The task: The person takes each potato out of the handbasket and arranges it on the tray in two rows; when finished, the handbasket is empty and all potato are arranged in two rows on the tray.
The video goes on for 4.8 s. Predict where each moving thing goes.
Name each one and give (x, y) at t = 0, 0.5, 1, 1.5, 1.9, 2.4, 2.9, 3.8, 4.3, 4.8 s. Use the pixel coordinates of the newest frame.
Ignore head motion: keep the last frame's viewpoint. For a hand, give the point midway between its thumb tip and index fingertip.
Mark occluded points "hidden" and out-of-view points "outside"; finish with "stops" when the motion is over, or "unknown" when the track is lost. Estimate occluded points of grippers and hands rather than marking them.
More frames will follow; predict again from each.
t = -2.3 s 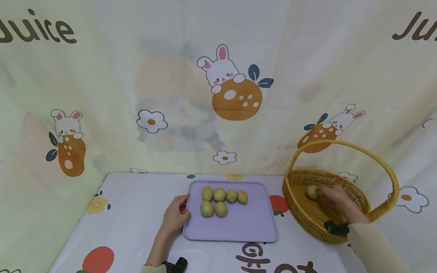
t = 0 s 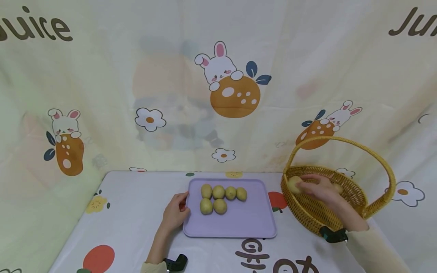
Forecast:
large yellow potato: (295, 184) (280, 184) (266, 186) (249, 193) (237, 198) (234, 207) stops
right hand: (302, 179) (287, 179) (272, 181) (256, 188) (245, 193) (241, 201) (244, 201) (245, 201) (245, 201) (250, 198)

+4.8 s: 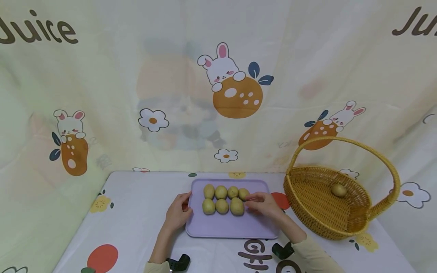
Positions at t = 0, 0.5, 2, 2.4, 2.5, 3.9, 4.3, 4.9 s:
right hand: (252, 199) (270, 190) (318, 183) (330, 187) (331, 187) (337, 188) stops

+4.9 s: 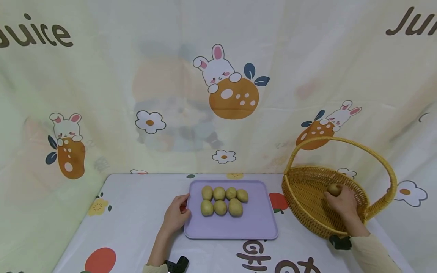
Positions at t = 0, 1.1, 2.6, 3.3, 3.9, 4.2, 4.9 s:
small yellow potato: (334, 189) (328, 186) (316, 189) (312, 191) stops
right hand: (336, 187) (335, 186) (322, 186) (320, 190) stops

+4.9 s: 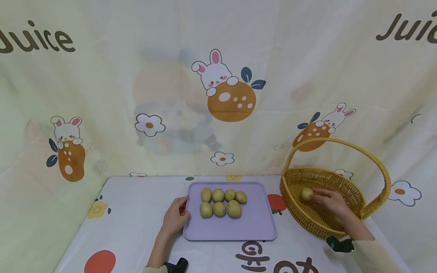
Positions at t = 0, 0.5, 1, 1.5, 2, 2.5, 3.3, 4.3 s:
small yellow potato: (307, 194) (305, 192) (301, 188) (293, 186) (285, 184) (274, 184) (253, 199) (246, 208)
right hand: (315, 191) (314, 190) (309, 186) (303, 183) (295, 180) (283, 181) (262, 195) (256, 202)

